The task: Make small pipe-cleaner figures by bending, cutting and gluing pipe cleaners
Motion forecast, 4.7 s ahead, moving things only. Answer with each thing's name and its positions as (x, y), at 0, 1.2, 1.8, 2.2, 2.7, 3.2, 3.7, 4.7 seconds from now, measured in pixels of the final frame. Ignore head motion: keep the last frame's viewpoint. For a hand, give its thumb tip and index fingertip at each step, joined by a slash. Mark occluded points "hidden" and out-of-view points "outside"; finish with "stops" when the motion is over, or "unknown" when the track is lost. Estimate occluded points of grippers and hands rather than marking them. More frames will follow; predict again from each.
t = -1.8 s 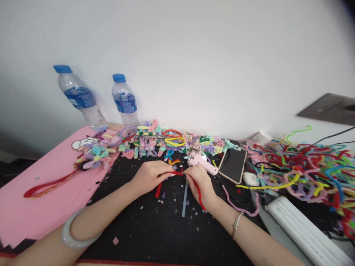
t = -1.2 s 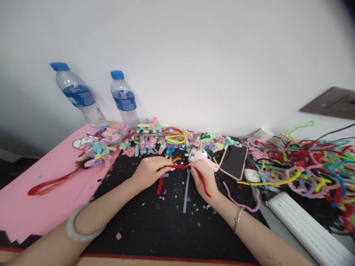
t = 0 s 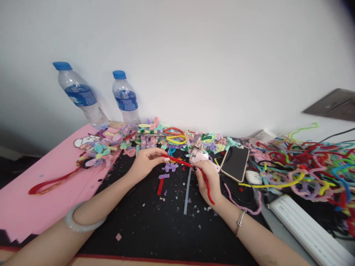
red pipe cleaner: (193, 166) (174, 176) (178, 177) (182, 174) (184, 173) (181, 169) stops
red and yellow handled scissors: (166, 136) (166, 136) (164, 133) (183, 135) (193, 167) (191, 173) stops
left hand: (168, 159)/(167, 156) (162, 151)/(162, 147) (165, 153)/(164, 149) stops
right hand: (197, 169)/(191, 168) (190, 148)/(184, 140) (173, 134)/(172, 128) (191, 141)/(191, 136) (194, 176)/(199, 172) (191, 179)/(198, 178) stops

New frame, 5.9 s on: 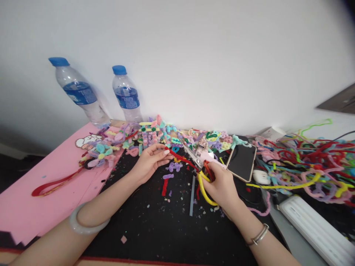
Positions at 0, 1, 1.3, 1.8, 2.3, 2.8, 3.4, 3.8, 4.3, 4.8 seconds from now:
red pipe cleaner: (187, 163) (191, 161) (181, 160) (187, 162) (188, 169) (187, 175) (182, 179) (182, 180) (174, 183) (151, 169)
red and yellow handled scissors: (201, 168) (212, 168) (204, 175) (193, 178) (205, 165) (199, 168) (196, 179) (195, 180) (204, 168) (201, 165)
left hand: (168, 152)/(166, 148) (172, 157)/(171, 153) (173, 156)/(174, 152) (171, 154)/(172, 150) (172, 155)/(174, 148) (173, 157)/(172, 154) (175, 160)/(173, 156) (179, 167)/(179, 165) (176, 162)/(175, 164) (169, 160)/(172, 159)
right hand: (201, 174)/(209, 177) (207, 172)/(212, 170) (208, 177)/(209, 177) (199, 185)/(198, 177) (205, 173)/(208, 167) (200, 177)/(205, 175) (189, 191)/(194, 182) (187, 192)/(193, 182) (201, 178)/(205, 174) (205, 174)/(207, 163)

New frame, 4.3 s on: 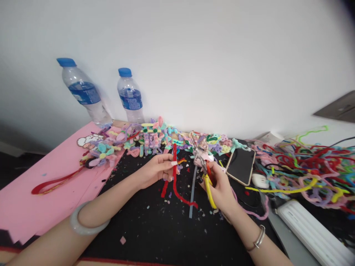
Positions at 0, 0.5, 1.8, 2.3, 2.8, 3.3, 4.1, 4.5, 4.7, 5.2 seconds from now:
red pipe cleaner: (175, 185) (153, 170) stops
left hand: (177, 163)/(176, 165) (170, 161)/(173, 160) stops
right hand: (202, 181)/(206, 176) (205, 176)/(207, 165) (203, 176)/(204, 169) (204, 175)/(206, 171) (201, 177)/(203, 167) (200, 179)/(202, 168) (202, 180)/(204, 174) (202, 180)/(206, 176) (204, 175)/(209, 174) (200, 179)/(203, 169)

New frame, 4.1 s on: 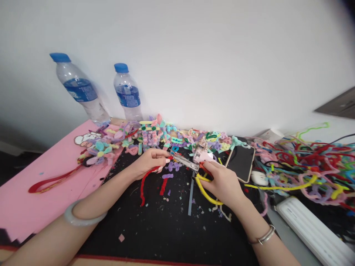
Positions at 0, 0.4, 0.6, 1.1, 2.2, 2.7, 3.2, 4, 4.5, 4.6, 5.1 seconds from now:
right hand: (201, 178)/(203, 172) (202, 178)/(205, 174) (203, 173)/(208, 172) (199, 177)/(202, 166) (201, 179)/(205, 176) (202, 176)/(207, 175) (201, 173)/(205, 164) (198, 175)/(202, 166) (199, 176)/(202, 168) (199, 176)/(202, 169) (201, 174)/(206, 172)

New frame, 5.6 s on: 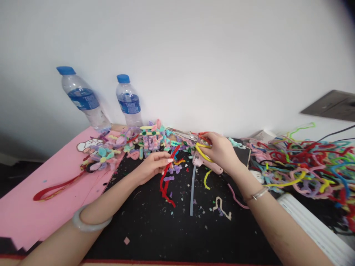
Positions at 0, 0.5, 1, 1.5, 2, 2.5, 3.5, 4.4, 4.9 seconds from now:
red pipe cleaner: (164, 174) (168, 175) (172, 180) (178, 175) (180, 163) (181, 142) (187, 148) (168, 155) (164, 160)
red and yellow handled scissors: (196, 140) (166, 132) (167, 133) (167, 133) (183, 133) (207, 158) (197, 166) (181, 131) (171, 135)
left hand: (173, 160)/(173, 162) (172, 161)/(172, 161) (171, 160)/(167, 161) (171, 156)/(167, 160) (170, 155)/(163, 159) (158, 148)/(161, 147) (172, 157)/(173, 156) (170, 153)/(171, 158) (175, 158)/(176, 163)
right hand: (200, 145)/(200, 137) (173, 135)/(173, 131) (215, 149)/(213, 154) (182, 139)/(179, 136) (194, 139)/(194, 133) (204, 167)/(211, 161) (194, 175)/(206, 177) (184, 134)/(188, 131) (186, 142)/(181, 139)

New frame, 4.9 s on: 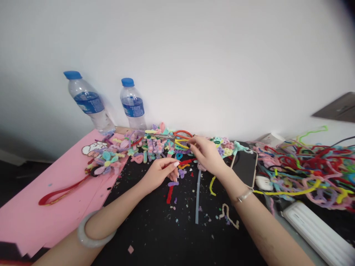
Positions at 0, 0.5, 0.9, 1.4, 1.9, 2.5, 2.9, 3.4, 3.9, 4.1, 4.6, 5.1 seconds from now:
red pipe cleaner: (168, 165) (188, 176) (189, 171) (191, 168) (184, 178) (182, 186) (180, 194) (184, 184) (186, 203) (188, 201) (190, 199) (184, 180)
left hand: (180, 164)/(181, 168) (184, 173)/(188, 173) (169, 155)/(169, 142) (181, 168)/(181, 163) (186, 173)/(184, 177) (186, 181)/(178, 187) (187, 190)/(176, 192) (188, 182)/(181, 189) (192, 202)/(179, 206) (193, 200)/(184, 205) (192, 197)/(187, 202) (188, 176)/(183, 183)
right hand: (191, 146)/(186, 143) (199, 180)/(195, 180) (203, 177)/(201, 178) (204, 179)/(203, 180) (195, 189)/(195, 192) (193, 190)/(192, 194) (190, 196)/(188, 198) (192, 190)/(191, 192) (195, 191)/(190, 186) (195, 187)/(193, 188) (197, 184)/(195, 183) (195, 186)/(193, 188)

